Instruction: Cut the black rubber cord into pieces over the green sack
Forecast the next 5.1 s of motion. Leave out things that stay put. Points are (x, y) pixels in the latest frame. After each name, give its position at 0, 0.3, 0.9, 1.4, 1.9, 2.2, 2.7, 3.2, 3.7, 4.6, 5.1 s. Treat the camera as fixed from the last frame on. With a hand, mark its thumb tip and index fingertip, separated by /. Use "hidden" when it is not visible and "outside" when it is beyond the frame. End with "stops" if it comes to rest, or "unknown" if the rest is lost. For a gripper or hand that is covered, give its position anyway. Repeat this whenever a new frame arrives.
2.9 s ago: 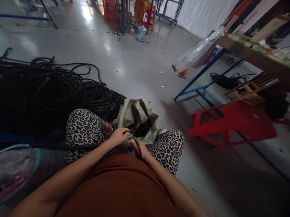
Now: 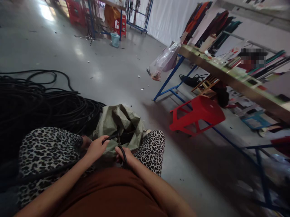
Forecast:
black rubber cord: (52, 172) (106, 140) (107, 140) (107, 140) (61, 170) (59, 171) (57, 171) (48, 174) (47, 173) (48, 172) (52, 170)
left hand: (108, 140)/(109, 137) (110, 141)/(109, 138) (111, 141)/(110, 139) stops

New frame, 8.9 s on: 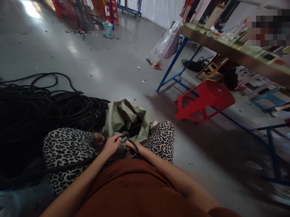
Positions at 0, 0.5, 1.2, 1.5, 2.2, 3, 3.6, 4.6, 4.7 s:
right hand: (127, 142)/(127, 148) (126, 142)/(127, 148) (127, 141)/(129, 149) (128, 141)/(129, 150) (127, 143)/(131, 151) (128, 143)/(132, 152) (127, 142)/(128, 150) stops

